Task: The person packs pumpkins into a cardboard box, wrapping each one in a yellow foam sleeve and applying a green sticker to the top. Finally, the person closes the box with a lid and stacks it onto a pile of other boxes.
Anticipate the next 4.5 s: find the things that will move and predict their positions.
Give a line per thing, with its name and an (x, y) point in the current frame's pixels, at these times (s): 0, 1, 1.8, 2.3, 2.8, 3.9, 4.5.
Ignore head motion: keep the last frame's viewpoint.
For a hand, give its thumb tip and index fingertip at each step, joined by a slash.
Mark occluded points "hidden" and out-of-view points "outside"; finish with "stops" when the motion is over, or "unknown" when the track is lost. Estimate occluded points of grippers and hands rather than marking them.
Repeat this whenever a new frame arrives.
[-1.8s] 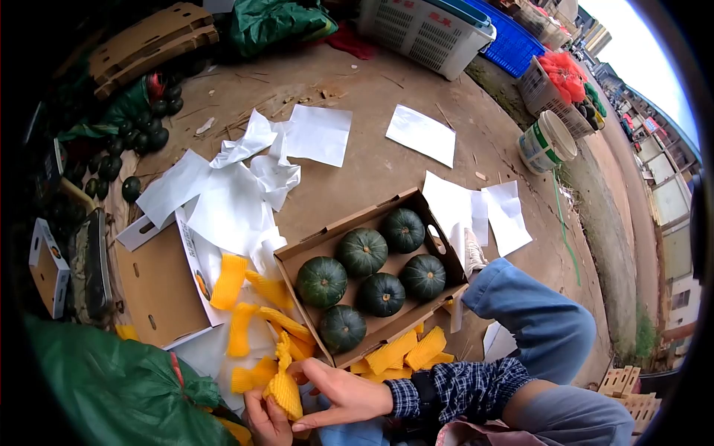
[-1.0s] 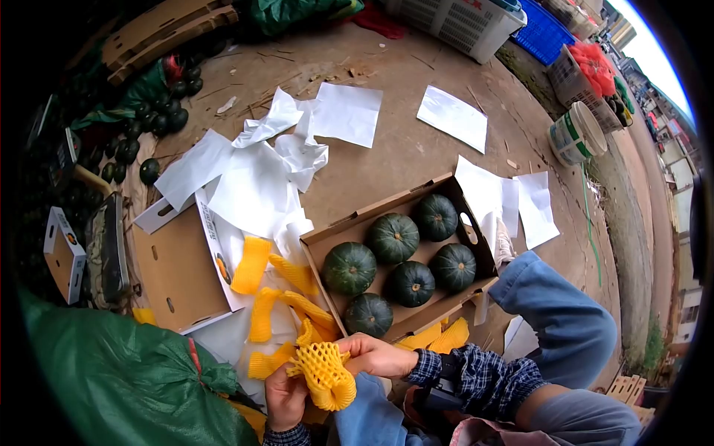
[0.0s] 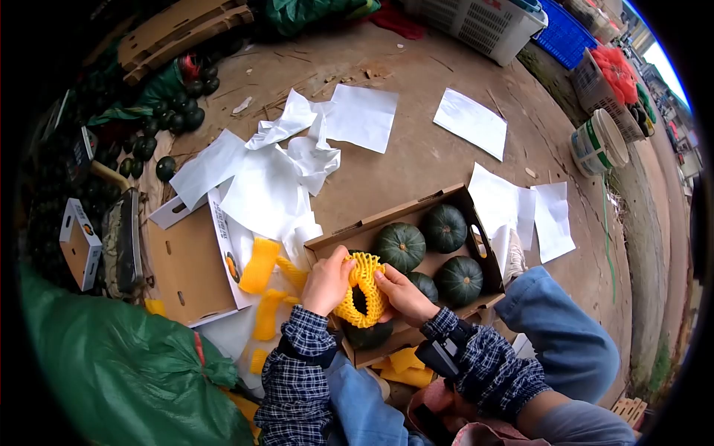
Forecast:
dark green pumpkin: (368, 272) (401, 259) (365, 278) (352, 266) stops
yellow foam net sleeve: (361, 290) (397, 254) (366, 275) (350, 272) stops
yellow foam net sleeve: (292, 272) (292, 272) (292, 272) (292, 280) (305, 335) (335, 400) (381, 339)
left hand: (349, 256)/(342, 255) (368, 227)/(360, 221) (375, 306)/(369, 240) (297, 286)/(291, 275) (303, 372)/(277, 338) (320, 403)/(325, 391) (369, 313)/(362, 311)
right hand: (376, 268)/(369, 276) (436, 234)/(437, 226) (398, 270)/(396, 249) (412, 263)/(412, 242) (306, 378)/(311, 368) (346, 381)/(338, 376) (389, 318)/(380, 320)

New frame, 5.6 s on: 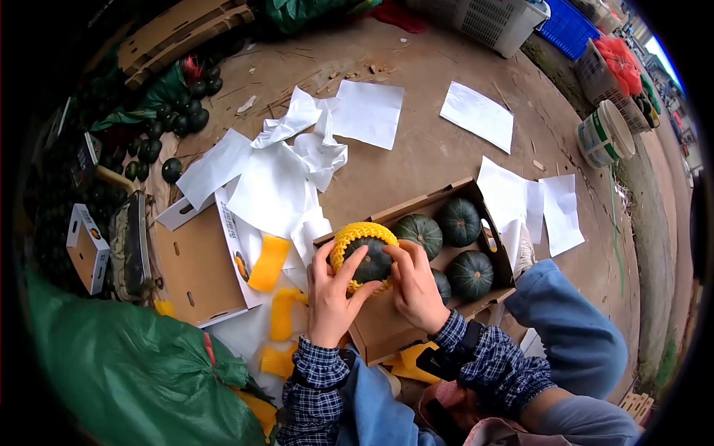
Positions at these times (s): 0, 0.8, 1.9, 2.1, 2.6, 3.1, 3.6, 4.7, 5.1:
dark green pumpkin: (368, 259) (364, 259) (376, 319) stops
dark green pumpkin: (440, 288) hidden (379, 271) (341, 258) (357, 259) (357, 259) (357, 259) (357, 259) (364, 265)
yellow foam net sleeve: (364, 252) (361, 256) (375, 325) stops
yellow foam net sleeve: (282, 313) (282, 313) (279, 315) (270, 312) (300, 379) (304, 366) (319, 395) (352, 253) (358, 260)
left hand: (365, 271)/(349, 240) (368, 290)/(342, 232) (283, 323)/(274, 317) (276, 315)/(266, 307) (320, 394)/(310, 372) (298, 369)/(297, 354) (320, 388)/(311, 384) (320, 234)/(320, 244) (320, 241)/(311, 239)
right hand: (396, 263)/(396, 237) (395, 268)/(385, 230) (367, 303)/(356, 249) (327, 297)/(309, 266) (314, 387)/(332, 381) (350, 341)/(334, 332) (336, 369)/(325, 360) (379, 221)/(378, 229) (393, 222)/(398, 225)

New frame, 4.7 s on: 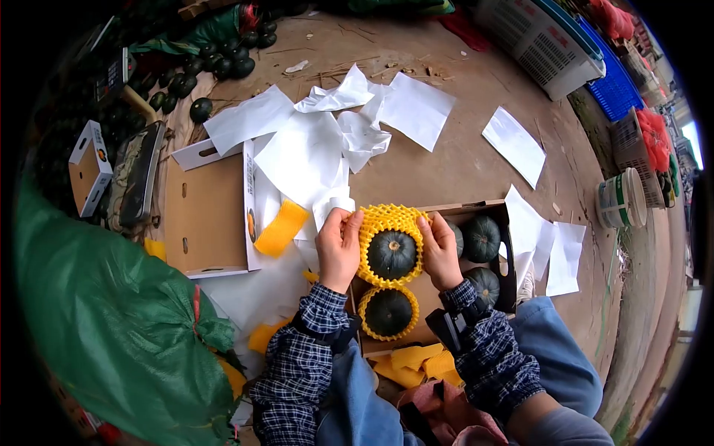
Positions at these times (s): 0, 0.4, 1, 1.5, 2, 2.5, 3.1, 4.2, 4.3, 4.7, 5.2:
dark green pumpkin: (392, 253) (390, 255) (389, 254) (451, 304) (443, 301) stops
dark green pumpkin: (453, 239) (453, 239) (453, 239) (453, 239) (431, 241) (368, 293) (377, 298) stops
yellow foam net sleeve: (390, 240) (391, 248) (392, 250) (442, 297) stops
yellow foam net sleeve: hidden hidden hidden (329, 293) (319, 291) (291, 291) (320, 345) (371, 390) (353, 384) (386, 327) (402, 314)
left hand: (359, 212)/(354, 222) (359, 219)/(349, 215) (368, 251)/(371, 227) (412, 324)/(410, 297) (318, 290)/(302, 278) (289, 310)/(268, 292) (338, 372)/(316, 350) (338, 399)/(346, 383) (319, 371)/(330, 358) (360, 321)/(350, 312) (380, 299)/(373, 296)
right hand: (419, 216)/(414, 223) (431, 220)/(433, 225) (412, 261)/(422, 226) (440, 325)/(452, 276) (426, 268)/(433, 219) (364, 322)/(353, 270) (344, 377)/(333, 356) (384, 374)/(365, 363) (388, 383)/(364, 368) (424, 306)/(423, 315) (430, 291)/(431, 298)

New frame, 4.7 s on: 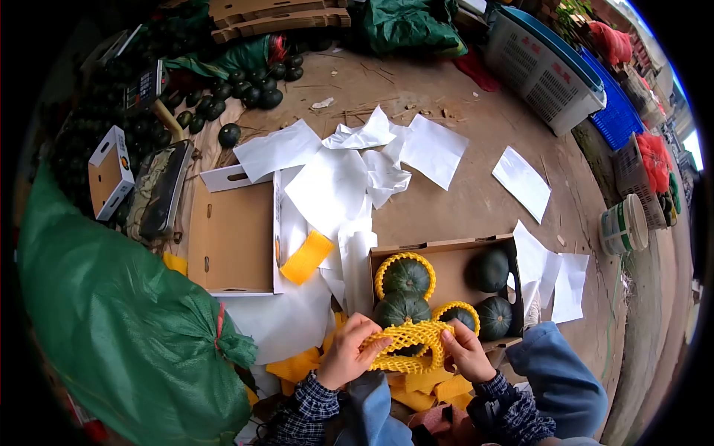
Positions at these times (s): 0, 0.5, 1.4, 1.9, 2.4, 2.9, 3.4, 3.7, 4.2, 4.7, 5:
dark green pumpkin: (402, 314) (402, 314) (428, 343) (428, 341) (468, 267) (454, 274) stops
dark green pumpkin: (488, 270) (488, 270) (488, 270) (488, 270) (488, 270) (491, 262) (458, 301) (429, 307) stops
yellow foam net sleeve: (408, 346) (421, 336) (422, 336) (425, 340) (461, 263) (455, 274) stops
yellow foam net sleeve: hidden hidden hidden hidden hidden (357, 334) (338, 336) (322, 345) (379, 358) (395, 372) (395, 374)
left hand: (387, 339)/(378, 331) (404, 320)/(397, 318) (424, 363)/(425, 317) (422, 375)/(421, 313) (432, 291)/(433, 262) (370, 289)/(352, 255) (344, 343)/(332, 336) (352, 357)/(335, 345) (382, 369)/(376, 354) (367, 362)/(376, 348) (390, 357)/(385, 352)
right hand: (443, 327)/(441, 335) (446, 315)/(447, 321) (446, 352)/(448, 320) (446, 351)/(455, 316) (452, 290)/(482, 242) (462, 291)/(469, 246) (447, 319)/(453, 269) (392, 362)/(398, 334) (402, 367)/(399, 347) (414, 355)/(402, 339) (398, 357)/(394, 334)

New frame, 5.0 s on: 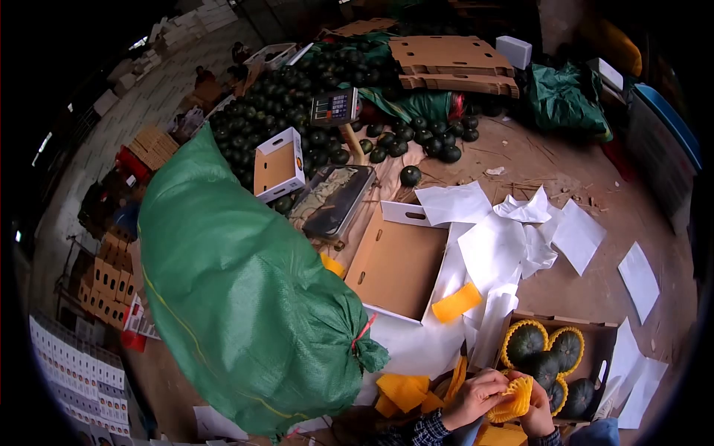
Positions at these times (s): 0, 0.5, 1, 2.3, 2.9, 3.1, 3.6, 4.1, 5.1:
dark green pumpkin: (540, 368) (540, 368) (540, 368) (530, 390) (524, 387) (521, 390) (610, 355) (587, 353) (592, 354)
dark green pumpkin: (577, 397) (577, 397) (577, 397) (577, 397) (577, 397) (577, 397) (577, 397) (577, 397) (553, 340)
yellow foam net sleeve: (511, 400) (511, 419) (541, 385) (535, 380) (529, 384) (527, 387) (607, 348) (582, 349) (592, 350)
yellow foam net sleeve: hidden hidden hidden hidden hidden hidden hidden (474, 367) (450, 363)
left hand: (506, 393)/(504, 388) (501, 390)/(510, 397) (548, 360)/(546, 352) (522, 393)/(544, 374) (518, 402)/(526, 360) (515, 408)/(523, 365) (587, 360)/(586, 346) (566, 368)/(571, 362) (450, 376)/(446, 372)
right hand: (511, 394)/(516, 375) (528, 431)/(512, 426) (554, 380)/(553, 385) (557, 379)/(560, 378) (545, 393)/(550, 371) (542, 396)/(549, 376) (594, 373)/(621, 330) (577, 369)/(587, 333) (538, 358)/(550, 330)

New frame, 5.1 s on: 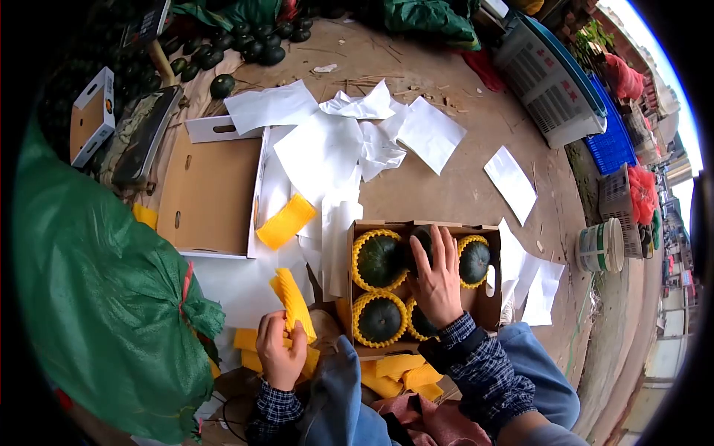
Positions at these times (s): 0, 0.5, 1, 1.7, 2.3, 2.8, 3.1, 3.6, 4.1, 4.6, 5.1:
dark green pumpkin: (422, 252) (431, 259) (431, 259) (431, 259) (431, 259) (443, 269) (449, 266) (446, 262) (443, 262) (505, 287) (474, 309)
yellow foam net sleeve: (293, 306) (370, 333) (393, 346) (395, 360) (436, 261) (445, 261) (454, 256) (448, 258) (444, 259) (497, 283) (473, 316)
left hand: (300, 323)/(292, 320) (377, 354)/(361, 334) (363, 343)/(368, 333) (371, 324)/(380, 325) (430, 245)/(422, 238) (438, 230)/(428, 224) (455, 270)/(459, 244) (445, 285)/(451, 234) (440, 286)/(448, 232) (483, 320)/(487, 283) (441, 333)/(444, 328)
right hand: (408, 278)/(415, 244) (375, 358)/(388, 353) (419, 343)/(409, 334) (442, 371)/(417, 364) (464, 242)/(462, 247) (480, 237)/(483, 242) (476, 272)/(485, 259) (471, 279)/(476, 242) (467, 279)/(472, 242) (491, 306)/(520, 259) (472, 328)/(466, 288)

